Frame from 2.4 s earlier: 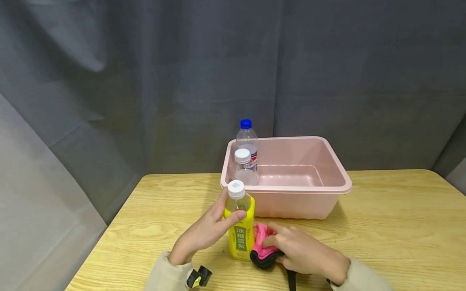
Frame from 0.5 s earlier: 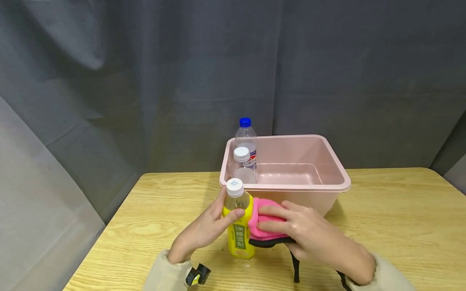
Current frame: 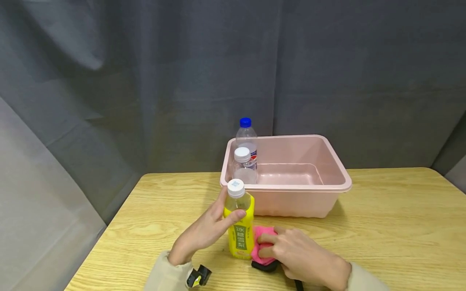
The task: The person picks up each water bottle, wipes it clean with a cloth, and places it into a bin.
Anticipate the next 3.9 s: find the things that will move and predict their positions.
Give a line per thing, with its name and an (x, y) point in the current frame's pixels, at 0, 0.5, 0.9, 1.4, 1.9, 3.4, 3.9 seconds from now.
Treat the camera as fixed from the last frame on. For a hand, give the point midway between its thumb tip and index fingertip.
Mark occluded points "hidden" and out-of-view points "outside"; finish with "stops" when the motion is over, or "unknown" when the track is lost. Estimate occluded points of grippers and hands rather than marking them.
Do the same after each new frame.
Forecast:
pink cloth with black trim: (265, 247) (270, 216) (266, 207) (267, 231) (265, 247) (265, 236) hidden
right hand: (276, 254) (276, 219) (276, 213) (276, 236) (276, 253) (274, 242) unknown

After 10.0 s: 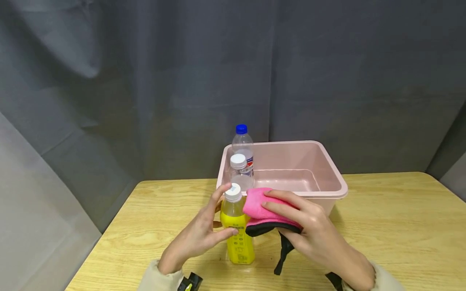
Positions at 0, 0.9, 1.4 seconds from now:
pink cloth with black trim: (269, 212) (263, 248) hidden
right hand: (274, 216) (275, 247) unknown

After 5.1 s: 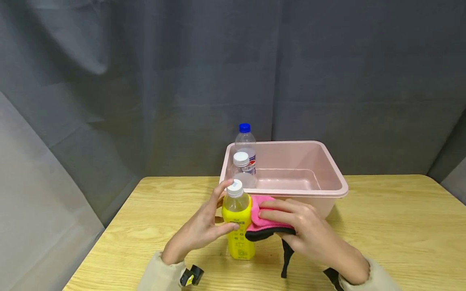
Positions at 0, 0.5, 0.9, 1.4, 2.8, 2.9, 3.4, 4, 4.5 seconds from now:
pink cloth with black trim: (268, 217) (267, 214) (265, 234) (264, 246) (265, 228) (264, 237) (264, 242) (269, 216) (281, 203)
right hand: (272, 220) (274, 218) (273, 236) (275, 246) (273, 231) (274, 238) (275, 241) (275, 219) (290, 208)

